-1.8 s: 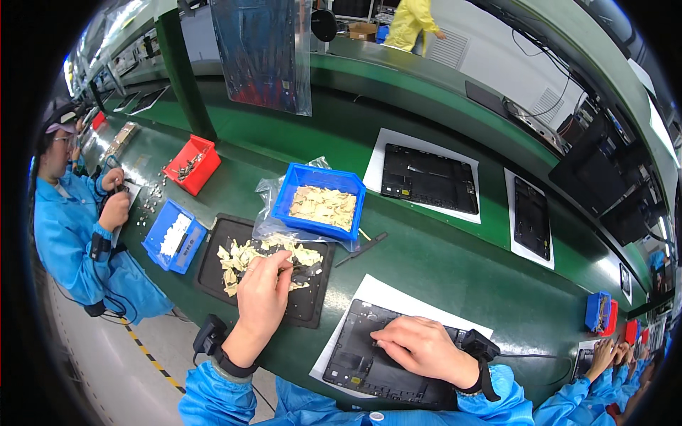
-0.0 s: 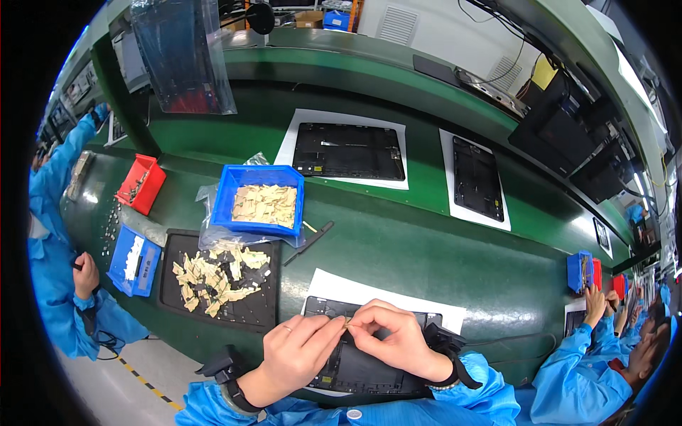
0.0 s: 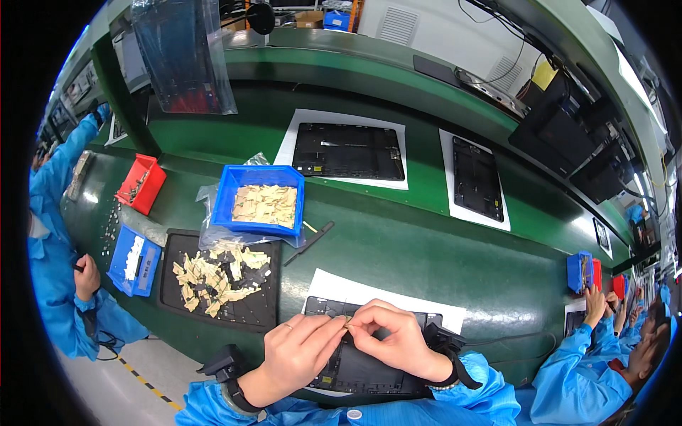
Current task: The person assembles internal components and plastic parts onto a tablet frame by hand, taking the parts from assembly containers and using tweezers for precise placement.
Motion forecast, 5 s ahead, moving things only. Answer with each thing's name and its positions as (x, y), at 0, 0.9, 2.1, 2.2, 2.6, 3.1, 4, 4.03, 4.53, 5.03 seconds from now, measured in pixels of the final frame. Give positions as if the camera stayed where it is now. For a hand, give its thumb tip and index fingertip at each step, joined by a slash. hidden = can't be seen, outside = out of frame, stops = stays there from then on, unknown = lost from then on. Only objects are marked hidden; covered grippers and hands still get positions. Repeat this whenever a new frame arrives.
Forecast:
small orange and black flex cable: (347, 322) (351, 283) (324, 319) (311, 313) (289, 287) (349, 320) (344, 309) stops
left hand: (337, 331)/(340, 321) (242, 229)/(247, 212) (317, 325)/(319, 311) (297, 315)/(295, 299) (286, 297)/(280, 282) (340, 324)/(329, 296) (327, 327)/(327, 316) stops
right hand: (351, 333)/(350, 325) (365, 290)/(365, 287) (330, 317)/(327, 318) (326, 319)/(324, 318) (299, 203)/(305, 202) (356, 325)/(354, 316) (351, 309)/(354, 313) stops

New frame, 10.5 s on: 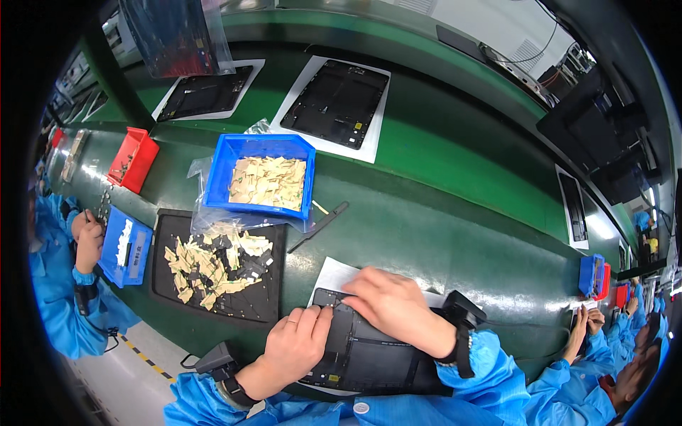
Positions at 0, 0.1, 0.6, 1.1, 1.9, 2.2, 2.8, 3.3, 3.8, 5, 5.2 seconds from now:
black tweezers: (319, 227) (319, 227) (319, 227) (319, 227) (319, 227) (341, 241) (375, 305) (373, 302) (376, 303) (376, 304) (380, 301)
left hand: (323, 329)/(328, 306) (325, 327)/(326, 311) (340, 329)/(330, 325) (334, 333)/(336, 324) (303, 319)/(305, 294) (303, 321)/(306, 297) (300, 321)/(303, 301) unknown
right hand: (356, 295)/(356, 285) (345, 298)/(349, 293) (346, 297)/(350, 289) (345, 293)/(347, 286) (355, 240)/(347, 229) (363, 245)/(362, 235) (409, 329)/(390, 308) (409, 327)/(389, 305) (412, 325)/(391, 300) (414, 323)/(392, 304) (415, 320)/(395, 299)

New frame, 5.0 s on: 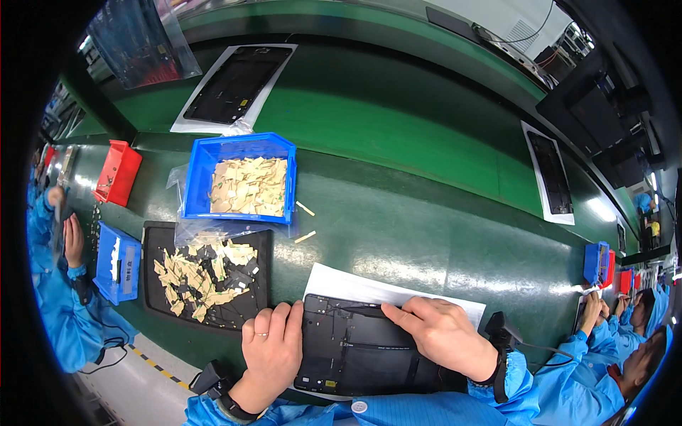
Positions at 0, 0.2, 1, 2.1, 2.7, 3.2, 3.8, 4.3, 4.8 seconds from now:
black tablet frame: (372, 347) (372, 347) (381, 338) (397, 135) (406, 89) stops
white protective sheet: (382, 333) (382, 333) (386, 331) (406, 146) (411, 101) stops
black tablet frame: (238, 84) (238, 84) (238, 84) (238, 84) (204, 84) (251, 66) (411, 334) (386, 358) (381, 346)
white protective sheet: (234, 91) (234, 91) (234, 91) (234, 91) (202, 91) (245, 72) (405, 318) (387, 344) (387, 341)
black tweezers: (372, 311) (376, 307) (374, 216) stops
left hand: (294, 326)/(297, 305) (295, 325)/(298, 303) (308, 310)/(308, 295) (254, 101)/(257, 120) (207, 116)/(206, 115) (229, 97)/(231, 91) (333, 402)/(343, 392) (360, 331)/(364, 316) (318, 330)/(322, 317)
right hand: (415, 326)/(389, 308) (415, 323)/(392, 303) (397, 294)/(401, 289) (482, 140)/(477, 137) (487, 152)/(489, 143) (442, 185)/(426, 173) (512, 276)/(480, 266) (415, 306)/(421, 291) (391, 301)/(398, 296)

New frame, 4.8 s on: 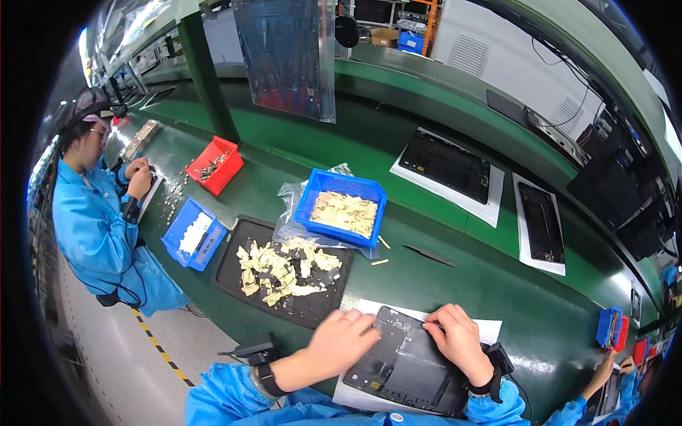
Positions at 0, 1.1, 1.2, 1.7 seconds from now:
left hand: (365, 336)/(372, 326) (399, 349)/(398, 335) (394, 344)/(397, 336) (394, 350)/(396, 344)
right hand: (427, 326)/(433, 322) (406, 337)/(396, 331) (405, 345)/(400, 338) (406, 349)/(403, 341)

